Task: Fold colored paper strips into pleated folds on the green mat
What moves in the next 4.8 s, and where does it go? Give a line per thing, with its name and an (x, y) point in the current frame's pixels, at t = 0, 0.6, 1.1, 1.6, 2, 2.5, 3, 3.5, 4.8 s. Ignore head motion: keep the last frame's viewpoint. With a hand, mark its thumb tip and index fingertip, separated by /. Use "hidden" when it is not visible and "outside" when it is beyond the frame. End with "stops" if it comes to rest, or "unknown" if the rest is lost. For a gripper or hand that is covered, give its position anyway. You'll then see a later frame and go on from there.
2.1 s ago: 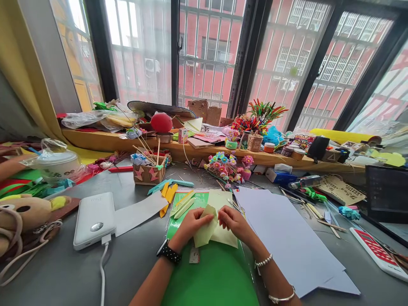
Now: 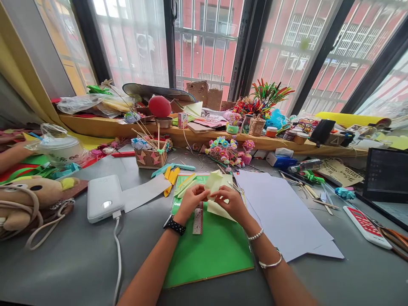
small pale yellow-green paper: (214, 183) (216, 183) (214, 184) (213, 182) (212, 184) (210, 184) (207, 185) (206, 186) (203, 185)
right hand: (216, 199)/(210, 195) (216, 194)/(216, 197) (217, 192)/(223, 186) (216, 191)/(217, 197) (216, 192)/(218, 199) (216, 194)/(219, 200) (216, 193)/(217, 198) (215, 194)/(216, 198) (212, 194)/(214, 201)

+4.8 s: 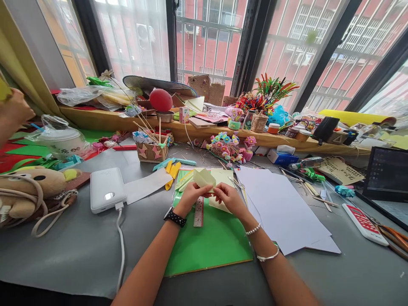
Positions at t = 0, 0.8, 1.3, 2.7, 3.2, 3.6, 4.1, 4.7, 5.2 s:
small pale yellow-green paper: (205, 179) (207, 182) (208, 182) (217, 187) stops
right hand: (214, 188)/(215, 195) (217, 186)/(219, 196) (219, 184)/(219, 189) (222, 186)/(224, 188) (225, 184)/(221, 181) (224, 185)/(219, 183) (222, 185)/(219, 187) (224, 185)/(220, 183) (222, 188)/(217, 184)

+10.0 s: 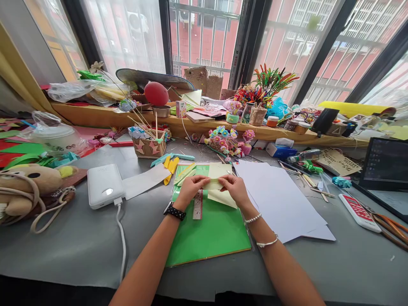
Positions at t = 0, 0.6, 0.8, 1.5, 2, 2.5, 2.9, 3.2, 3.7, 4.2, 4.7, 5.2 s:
small pale yellow-green paper: (214, 184) (214, 186) (214, 185) (214, 184) (214, 183) (216, 184) (210, 170) (209, 170) (205, 175) (211, 174) (213, 178) (214, 180)
left hand: (211, 180)/(211, 181) (213, 183)/(214, 186) (212, 181)/(212, 184) (209, 179)/(209, 181) (209, 177)/(209, 180) (212, 182)/(212, 183) (207, 176)/(205, 177) (210, 177)/(207, 178) (213, 183)/(213, 180) (207, 175)/(205, 174) (209, 177)/(211, 175) (210, 179)/(211, 176)
right hand: (219, 179)/(218, 181) (215, 182)/(215, 184) (217, 180)/(216, 183) (219, 179)/(216, 181) (221, 177)/(220, 180) (225, 174)/(222, 179) (216, 183)/(217, 172) (212, 184)/(212, 186) (216, 180)/(217, 184) (221, 176)/(222, 178) (221, 177)/(221, 178) (222, 177)/(218, 174)

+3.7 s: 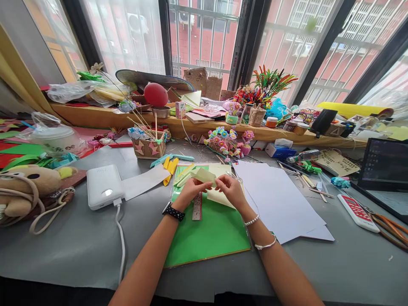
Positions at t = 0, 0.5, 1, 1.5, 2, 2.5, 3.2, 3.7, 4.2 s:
small pale yellow-green paper: (205, 176) (210, 174) (213, 179) stops
left hand: (213, 183)/(213, 181) (206, 176)/(205, 174) (208, 178)/(210, 176) (209, 180)/(211, 176) (208, 177)/(210, 179) (211, 182)/(212, 180) (212, 182)/(211, 182) (212, 182)/(212, 181) (210, 181)/(209, 179)
right hand: (216, 180)/(216, 185) (220, 177)/(221, 179) (220, 178)/(220, 179) (221, 178)/(217, 175) (220, 179)/(216, 178) (218, 178)/(215, 181) (218, 181)/(214, 180) (217, 181)/(215, 182) (222, 181)/(217, 178)

